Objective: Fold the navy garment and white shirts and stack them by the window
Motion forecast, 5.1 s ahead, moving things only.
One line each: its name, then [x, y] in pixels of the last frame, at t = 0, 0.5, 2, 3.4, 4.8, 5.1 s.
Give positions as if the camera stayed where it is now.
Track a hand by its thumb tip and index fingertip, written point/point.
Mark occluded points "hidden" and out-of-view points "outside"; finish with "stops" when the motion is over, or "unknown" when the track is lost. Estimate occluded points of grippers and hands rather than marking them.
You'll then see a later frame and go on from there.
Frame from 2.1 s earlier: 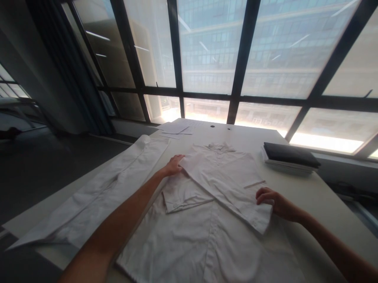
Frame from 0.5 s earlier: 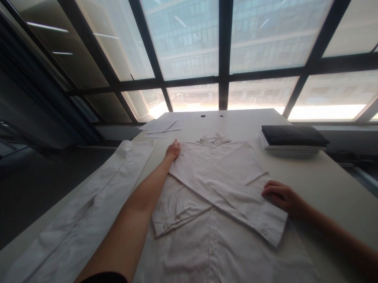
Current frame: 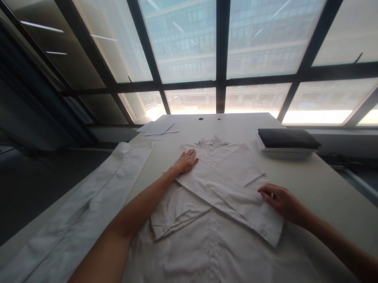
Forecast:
left hand: [196, 159]/[196, 152] [179, 146]/[181, 143] [188, 156]/[186, 150] [211, 174]/[207, 161] [209, 176]/[211, 165] [212, 180]/[215, 169]
right hand: [261, 194]/[259, 195] [262, 203]/[262, 202] [263, 206]/[262, 206] [241, 205]/[232, 195] [266, 236]/[255, 237] [222, 207]/[218, 190]

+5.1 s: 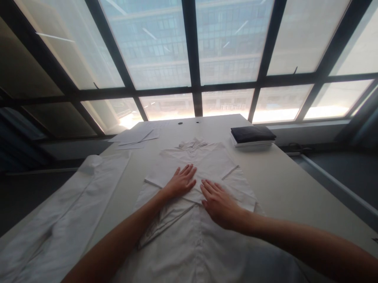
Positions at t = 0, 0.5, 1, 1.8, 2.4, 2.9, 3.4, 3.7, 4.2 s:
left hand: [195, 180]/[197, 169] [195, 182]/[200, 171] [197, 184]/[201, 172] [169, 167]/[166, 160] [171, 154]/[165, 151] [185, 145]/[182, 141] [186, 144]/[184, 142] [181, 149]/[184, 149] [193, 150]/[196, 143]
right hand: [204, 201]/[199, 187] [207, 190]/[208, 174] [215, 178]/[210, 167] unknown

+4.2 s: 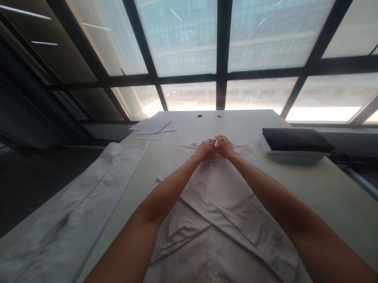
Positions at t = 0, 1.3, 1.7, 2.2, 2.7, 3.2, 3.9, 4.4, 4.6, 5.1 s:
white long-sleeved shirt: [213, 219] [213, 219] [212, 220] [213, 220] [213, 220] [210, 208] [225, 206] [232, 207] [233, 207] [237, 217]
left hand: [212, 149]/[216, 141] [200, 145]/[196, 138] [208, 150]/[210, 144] [206, 148]/[204, 140] [211, 153]/[215, 147] [191, 151]/[194, 145] [174, 162]/[169, 157] [175, 169]/[172, 159] [179, 180]/[183, 169] [179, 196]/[180, 182]
right hand: [219, 143]/[215, 139] [221, 147]/[223, 141] [221, 147]/[225, 141] [221, 147]/[226, 141] [221, 147]/[220, 142] [195, 211]/[198, 187] [231, 202]/[221, 186] [240, 180]/[240, 167] [233, 192]/[240, 179] [249, 197]/[246, 181]

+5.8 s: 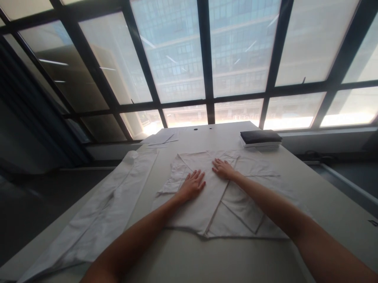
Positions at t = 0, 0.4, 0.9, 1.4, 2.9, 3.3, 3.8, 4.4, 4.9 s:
left hand: [205, 183]/[204, 174] [205, 183]/[205, 174] [183, 172]/[182, 167] [184, 173]/[184, 168] [196, 226]/[206, 203] [175, 229]/[185, 206] [163, 221]/[171, 198] [178, 203]/[181, 189] [159, 223]/[172, 212]
right hand: [213, 169]/[212, 162] [230, 161]/[230, 156] [231, 161]/[230, 158] [231, 161]/[230, 158] [234, 165]/[236, 156] [268, 208]/[257, 192] [298, 245]/[278, 213] [285, 229]/[273, 207] [304, 240]/[286, 226]

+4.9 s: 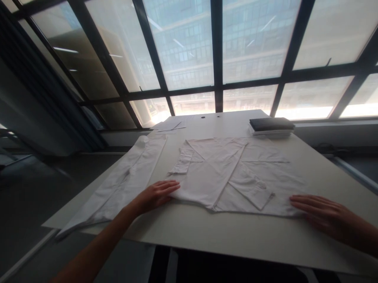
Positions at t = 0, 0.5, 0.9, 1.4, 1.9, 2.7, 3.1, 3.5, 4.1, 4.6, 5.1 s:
white long-sleeved shirt: [235, 173] [237, 171] [237, 162] [232, 159] [235, 160] [230, 158] [232, 159] stops
left hand: [170, 196]/[181, 188] [173, 186]/[177, 185] [179, 162]/[178, 163] [184, 161]/[184, 161] [182, 163]/[181, 159] [229, 171]/[233, 159] [230, 170]/[232, 161] [230, 169]/[232, 161] [230, 169]/[232, 161] [231, 170]/[232, 159] [189, 173]/[190, 163]
right hand: [307, 219]/[290, 206] [314, 200]/[307, 198] [296, 163]/[298, 165] [280, 160]/[283, 164] [285, 160]/[285, 159] [230, 169]/[228, 158] [241, 165]/[243, 157] [272, 162]/[276, 156] [245, 159]/[245, 149] [231, 165]/[226, 157] [230, 166]/[225, 158]

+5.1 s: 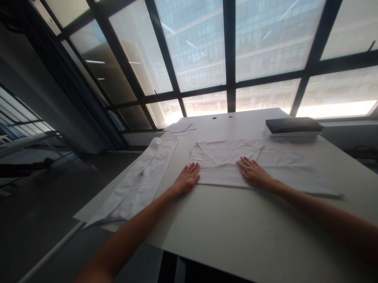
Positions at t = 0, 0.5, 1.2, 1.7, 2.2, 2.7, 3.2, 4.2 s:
white long-sleeved shirt: [248, 164] [247, 164] [244, 175] [244, 179] [246, 179] [244, 176] [244, 178] [245, 180]
left hand: [199, 175]/[200, 166] [191, 178]/[191, 168] [198, 156]/[197, 149] [202, 151]/[202, 147] [201, 149]/[199, 149] [198, 145]/[198, 145] [195, 162]/[198, 160] [194, 169]/[203, 164]
right hand: [242, 171]/[237, 162] [249, 171]/[244, 162] [266, 150]/[262, 143] [267, 148]/[260, 143] [270, 143]/[271, 145] [279, 140]/[280, 143] [291, 161]/[283, 163] [297, 170]/[288, 170]

